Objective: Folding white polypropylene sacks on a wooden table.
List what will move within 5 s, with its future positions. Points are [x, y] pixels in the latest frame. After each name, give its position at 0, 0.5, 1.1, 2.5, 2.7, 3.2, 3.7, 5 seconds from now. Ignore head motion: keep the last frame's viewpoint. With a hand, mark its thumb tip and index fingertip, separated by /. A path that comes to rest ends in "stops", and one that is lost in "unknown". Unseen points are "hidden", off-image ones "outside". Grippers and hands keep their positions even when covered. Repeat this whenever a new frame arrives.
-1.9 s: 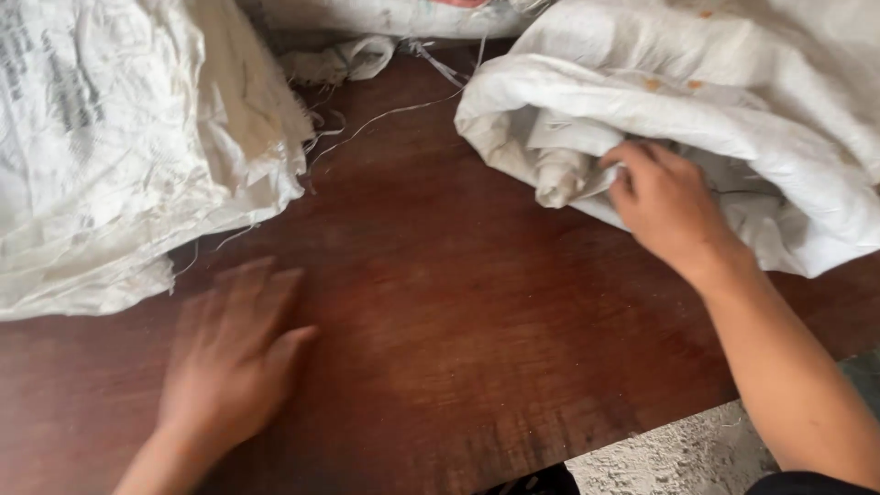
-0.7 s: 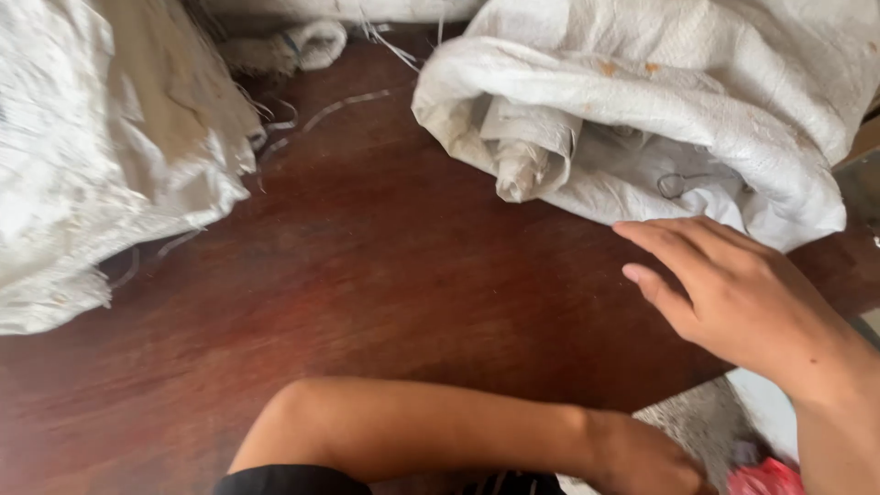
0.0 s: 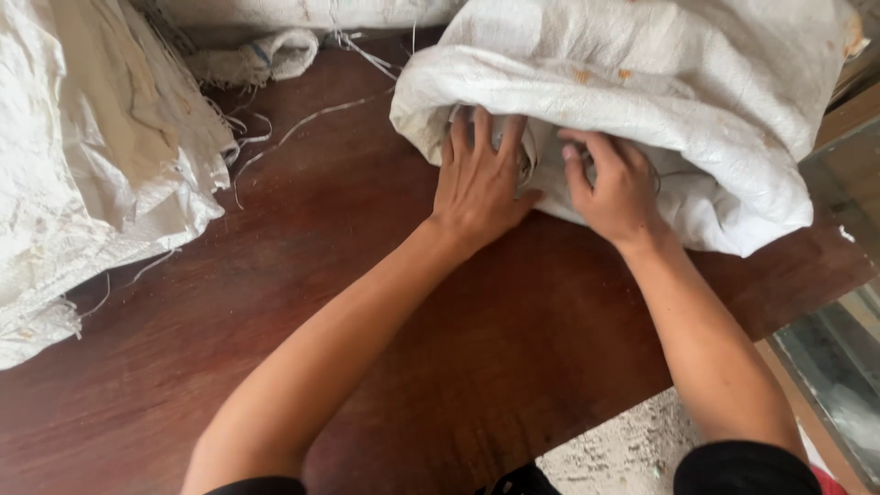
white sack with gear logo and wavy lines: [495, 138] [472, 178] [307, 272] [369, 302] [352, 262] [307, 255] [328, 257] [355, 221]
left hand: [541, 196]/[521, 83] [389, 254]/[433, 183] [211, 344]/[135, 264] [308, 482]/[282, 289] [334, 478]/[291, 298] [266, 394]/[204, 287] [272, 346]/[220, 320] [220, 357]/[221, 323]
right hand: [571, 147]/[565, 131] [541, 190]/[544, 180] [438, 268]/[443, 220] [403, 450]/[361, 430] [385, 428]/[349, 410] [380, 368]/[358, 336] [399, 303]/[394, 284] [512, 176]/[529, 158]

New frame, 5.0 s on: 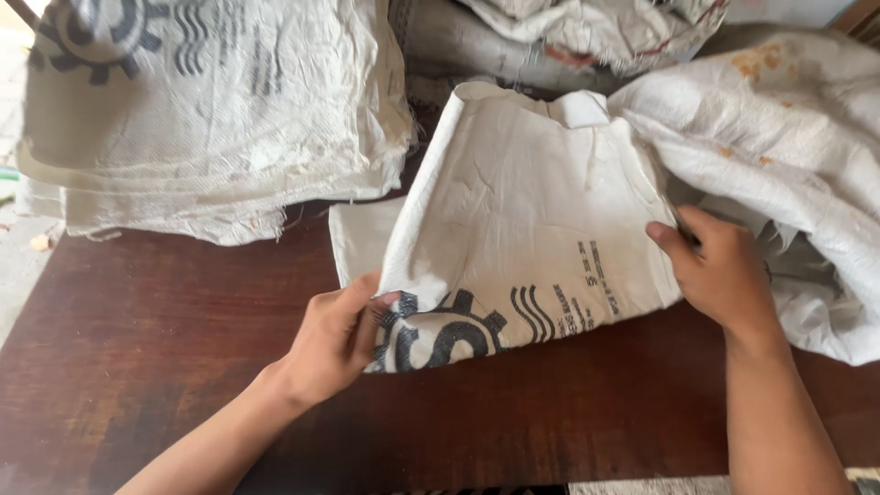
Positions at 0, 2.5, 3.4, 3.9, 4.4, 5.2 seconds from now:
white sack with gear logo and wavy lines: [516, 227] [254, 79] [271, 81] [289, 92] [238, 124] [238, 124]
white sack with bold dark lettering: [749, 221] [749, 221] [749, 221] [749, 221] [749, 221] [729, 225]
right hand: [648, 228]/[664, 217] [350, 8]/outside [357, 17]/[370, 2] [479, 224]/[464, 180] [708, 287]/[719, 241] [659, 318]/[657, 303]

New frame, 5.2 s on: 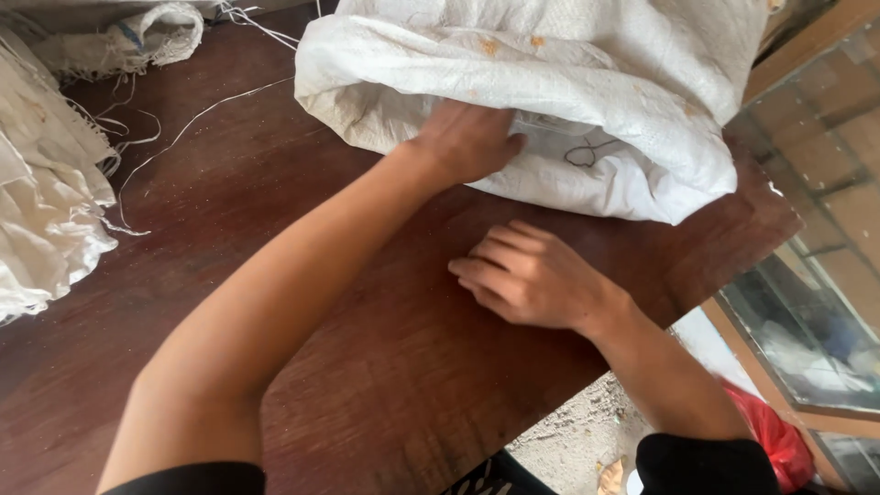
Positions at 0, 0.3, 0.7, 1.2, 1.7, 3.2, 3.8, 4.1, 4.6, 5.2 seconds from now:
white sack with bold dark lettering: [529, 124] [506, 153] [459, 211] [267, 292] [282, 324] [251, 275] [230, 274] [225, 270] [233, 257] [244, 246]
left hand: [521, 142]/[498, 128] [521, 115]/[524, 97] [308, 241]/[364, 180] [111, 382]/[137, 322] [76, 339]/[109, 336] [173, 417]/[91, 337] [44, 396]/[60, 328] [23, 347]/[61, 337] [184, 442]/[59, 316] [156, 394]/[117, 321]
right hand: [464, 283]/[456, 269] [467, 290]/[461, 275] [484, 301]/[477, 292] [350, 256]/[341, 233] [375, 369]/[334, 335] [258, 340]/[238, 250] [269, 285]/[260, 278] [275, 241]/[289, 241] [277, 235]/[283, 234] [271, 273]/[290, 274]

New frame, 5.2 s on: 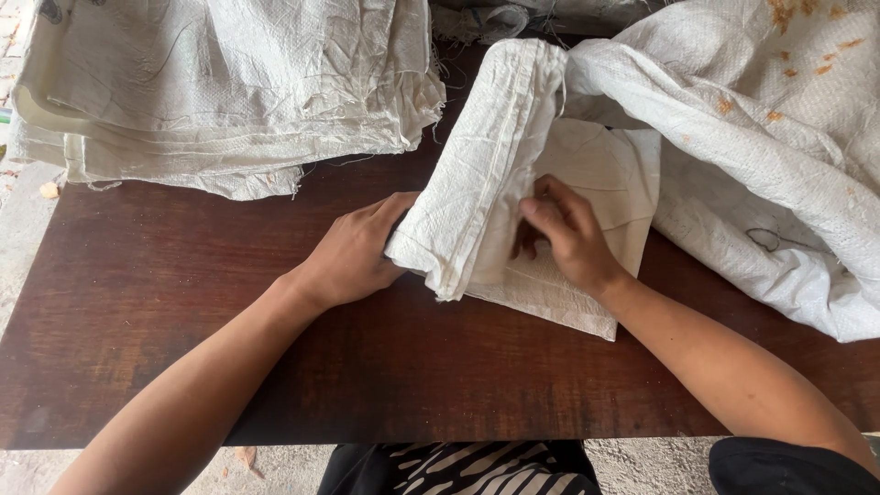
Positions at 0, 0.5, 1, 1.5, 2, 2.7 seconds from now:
white sack with bold dark lettering: [516, 186] [514, 179] [514, 179] [509, 180] [500, 180] [484, 190]
left hand: [414, 256]/[422, 194] [438, 253]/[423, 203] [450, 264]/[426, 202] [397, 221]/[405, 198] [398, 200]/[395, 200] [403, 204]/[399, 175]
right hand: [531, 211]/[531, 221] [458, 304]/[456, 236] [457, 283]/[459, 253] [604, 178]/[593, 185] [580, 205]/[571, 190] [489, 291]/[489, 263]

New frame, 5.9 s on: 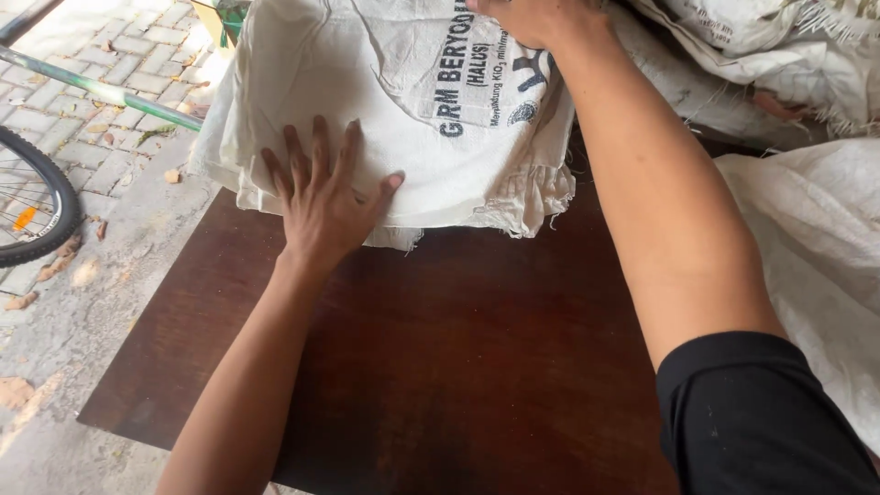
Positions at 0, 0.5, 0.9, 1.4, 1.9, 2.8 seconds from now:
white sack with bold dark lettering: [399, 110] [383, 108] [382, 85] [388, 72] [423, 75] [423, 75]
large white sack with orange stains: [818, 247] [818, 247] [818, 247] [818, 247] [818, 247] outside
left hand: [398, 180]/[352, 122] [394, 180]/[341, 113] [376, 178]/[316, 102] [380, 155]/[322, 77] [368, 120]/[355, 107] outside
right hand: outside [434, 256]/[389, 196] [473, 187]/[455, 111] [500, 176]/[484, 97] [780, 363]/[791, 318] outside

